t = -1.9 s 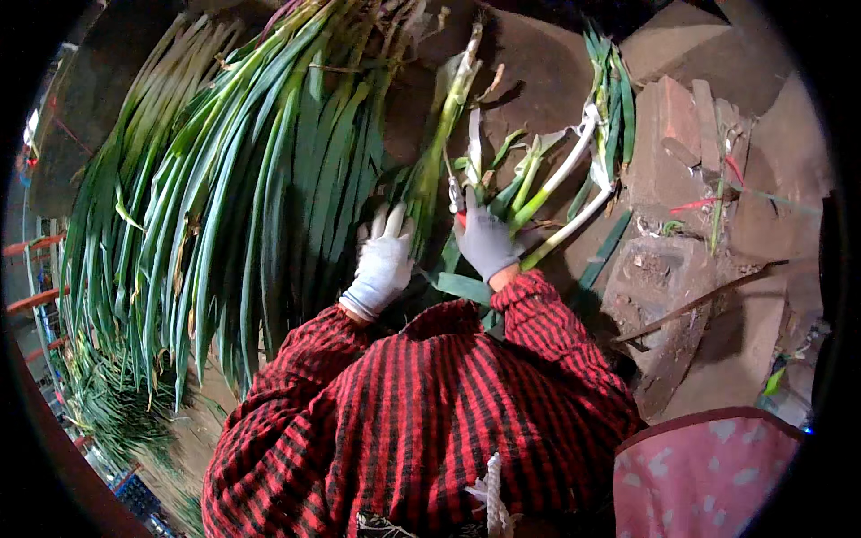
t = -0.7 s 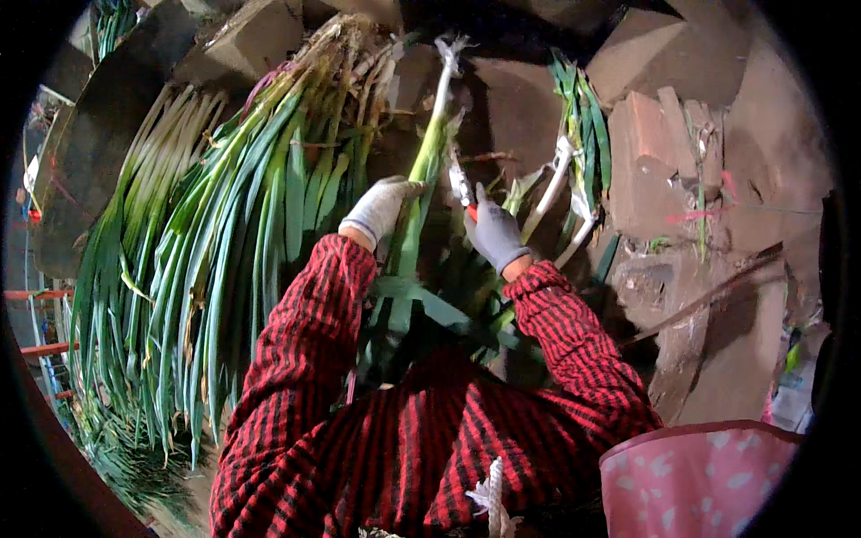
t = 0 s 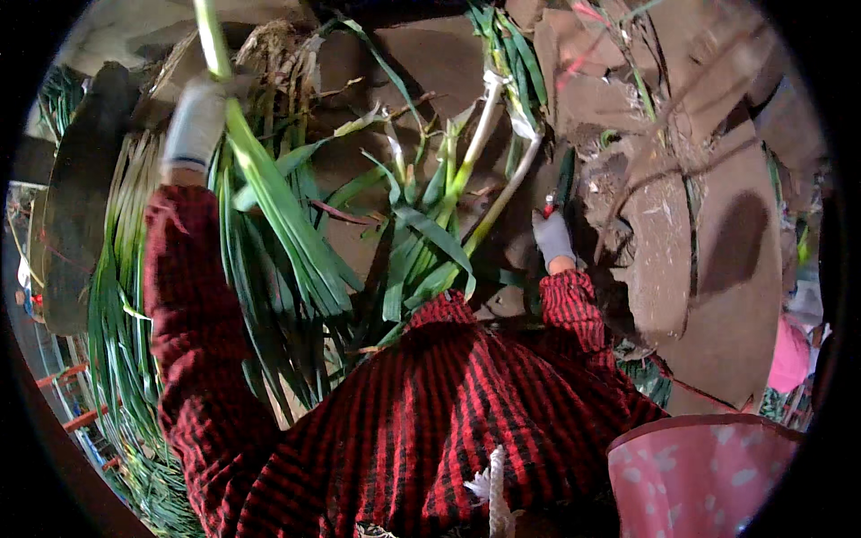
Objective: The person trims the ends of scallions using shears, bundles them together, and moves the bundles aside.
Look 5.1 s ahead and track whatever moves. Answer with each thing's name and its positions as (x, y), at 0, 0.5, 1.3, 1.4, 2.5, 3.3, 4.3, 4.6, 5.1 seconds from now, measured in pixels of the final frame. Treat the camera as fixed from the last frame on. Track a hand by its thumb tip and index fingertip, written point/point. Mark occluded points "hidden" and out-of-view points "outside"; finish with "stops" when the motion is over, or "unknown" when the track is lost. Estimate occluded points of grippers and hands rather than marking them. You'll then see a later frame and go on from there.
red-handled shears: (549, 206) (532, 225) stops
bunch of peeled scallions: (249, 148) (353, 168) (446, 193) (439, 193) (341, 289) (345, 334) (300, 307) (292, 296) (381, 129)
right hand: (527, 208)/(542, 210) (473, 205)/(488, 211) (461, 163)/(463, 173) (462, 163)/(464, 171) (440, 57)/(426, 63) (414, 87)/(416, 88) (380, 176)/(336, 170) outside outside

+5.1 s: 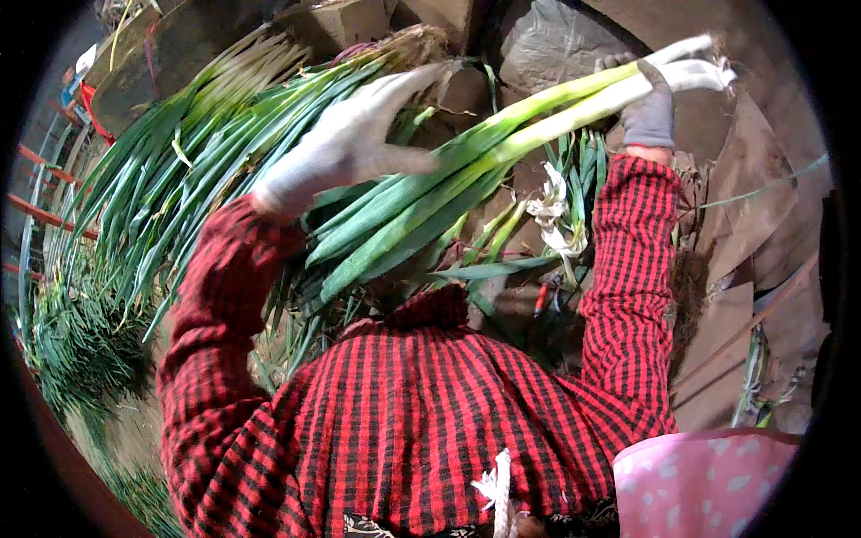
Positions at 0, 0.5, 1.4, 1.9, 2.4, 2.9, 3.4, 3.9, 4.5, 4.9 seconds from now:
red-handled shears: (542, 296) (542, 296) (542, 296) (542, 296) (542, 296) (541, 284) (530, 339) (520, 368) (452, 304) (417, 373)
bunch of peeled scallions: (504, 141) (554, 164) (173, 148) (134, 95) (174, 110) (189, 110) (189, 110) hidden hidden hidden
loose scallion leaves and peels: (491, 249) (491, 249) (491, 249) (491, 249) (491, 249) (491, 249) (499, 242) (576, 166) (538, 123) (538, 123)
left hand: (429, 171)/(427, 81) (261, 318)/(249, 314) (163, 206)/(164, 164) (137, 103)/(136, 85) (194, 108)/(186, 109) (359, 151)/(372, 109) (479, 304)/(488, 250) (591, 98)/(588, 69) (459, 295)/(464, 297) (349, 340)/(362, 335)
right hand: (639, 63)/(625, 57) (705, 113)/(692, 104) (497, 108)/(458, 113) (501, 182)/(479, 191) (524, 320)/(531, 328) (526, 288)/(546, 293) (516, 357)/(528, 351) (510, 389)/(515, 386) (471, 327)/(490, 315) (415, 391)/(431, 377)

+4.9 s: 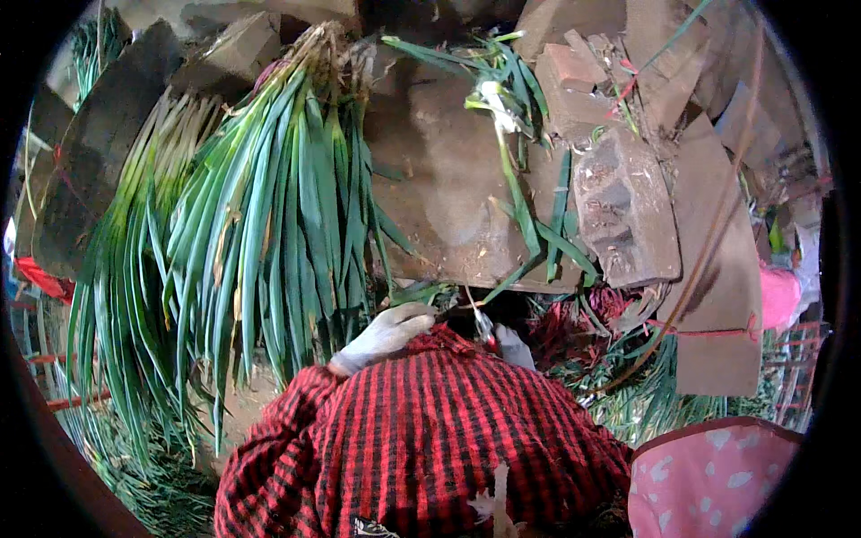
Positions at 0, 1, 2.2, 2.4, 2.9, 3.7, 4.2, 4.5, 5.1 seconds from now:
red-handled shears: (483, 327) (513, 207) (518, 211) (507, 191) (473, 209) (477, 140) (531, 188) (523, 211) (457, 196)
bunch of peeled scallions: hidden hidden (426, 135) (436, 165) (438, 178) (454, 159) (485, 174) (483, 180) (489, 171)
bunch of unpeeled scallions: (296, 175) (296, 175) (359, 135) stops
left hand: (431, 320)/(433, 312) (326, 199)/(308, 186) (423, 174)/(416, 141) (436, 179)/(420, 165) (426, 164)/(419, 167) (456, 186)/(437, 180) (482, 182)/(477, 176) (486, 183)/(476, 177) (399, 170)/(395, 163)
right hand: (492, 342)/(498, 322) (508, 221)/(517, 211) (508, 225)/(518, 211) (502, 204)/(513, 171) (482, 233)/(480, 189) (475, 149)/(483, 130) (526, 197)/(537, 172) (521, 223)/(531, 192) (460, 213)/(463, 178)

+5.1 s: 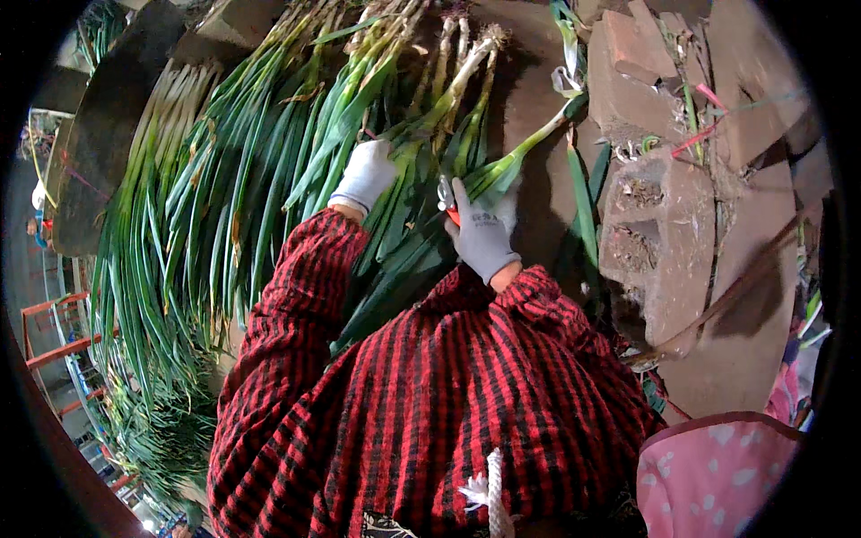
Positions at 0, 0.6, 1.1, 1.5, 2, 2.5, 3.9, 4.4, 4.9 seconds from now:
red-handled shears: (448, 202) (490, 69) (518, 187) (521, 216) (505, 208) (518, 134) (494, 95) (512, 144) (528, 139)
bunch of peeled scallions: (491, 178) (491, 178) (451, 134) (480, 164) (472, 171) (487, 182) (500, 190) (500, 190) (513, 212)
left hand: (389, 159)/(388, 149) (394, 161)/(396, 151) (446, 143)/(442, 136) (482, 165)/(466, 156) (476, 172)/(461, 160) (493, 185)/(476, 173) (461, 170)/(463, 155) (476, 151)/(470, 142) (492, 202)/(497, 183)
right hand: (449, 221)/(461, 179) (481, 76)/(501, 63) (506, 199)/(524, 166) (511, 236)/(529, 198) (512, 229)/(516, 190) (515, 148)/(528, 126) (488, 104)/(499, 98) (506, 160)/(521, 137) (518, 155)/(532, 135)

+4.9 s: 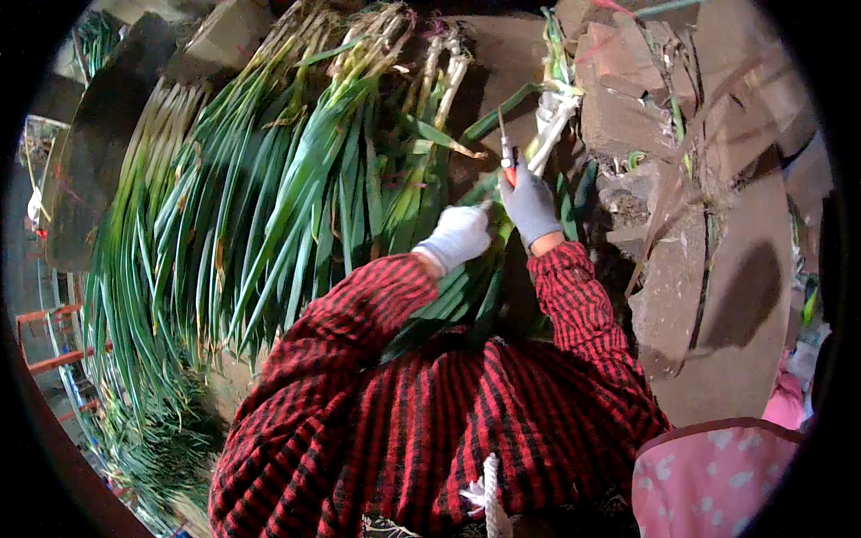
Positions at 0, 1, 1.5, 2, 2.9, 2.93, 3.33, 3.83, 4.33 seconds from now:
red-handled shears: (509, 161) (450, 128) (474, 155) (547, 203) (537, 197) stops
bunch of peeled scallions: (495, 235) (467, 222) (467, 222) (458, 202) (450, 200) (446, 197) (415, 184) (399, 166) (356, 140)
left hand: (474, 225)/(479, 205) (416, 222)/(403, 185) (414, 147)/(416, 148) (476, 158)/(470, 152) (492, 172)/(486, 165) (489, 172)/(483, 163) (434, 149)/(438, 144) (426, 122)/(432, 117) (378, 135)/(384, 128)
right hand: (499, 177)/(513, 156) (452, 145)/(466, 124) (476, 172)/(488, 151) (537, 213)/(563, 197) (462, 181)/(468, 172) (455, 185)/(465, 175) (450, 191)/(457, 181) (405, 195)/(414, 179) (455, 64)/(423, 60)

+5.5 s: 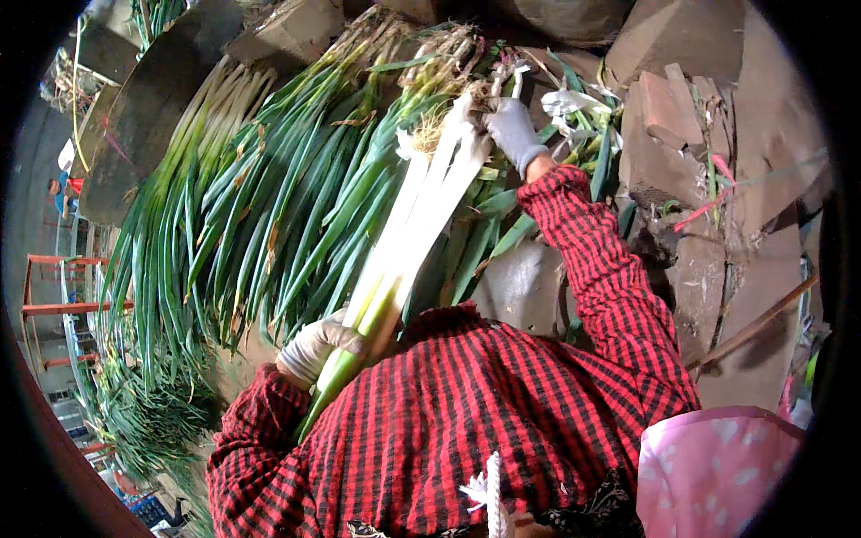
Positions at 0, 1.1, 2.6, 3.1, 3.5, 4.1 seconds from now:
red-handled shears: hidden hidden (574, 268) (528, 267) (522, 208) (533, 128)
bunch of peeled scallions: (377, 296) (116, 169) (183, 181) hidden hidden hidden
left hand: (360, 349)/(382, 318) (128, 144)/(121, 130) (464, 246)/(465, 202) (481, 280)/(487, 258) (484, 250)/(482, 220) (483, 229)/(476, 207)
right hand: (478, 114)/(481, 108) (560, 230)/(566, 217) (562, 285)/(579, 270) (515, 277)/(530, 255) (513, 226)/(529, 204) (525, 135)/(538, 131)

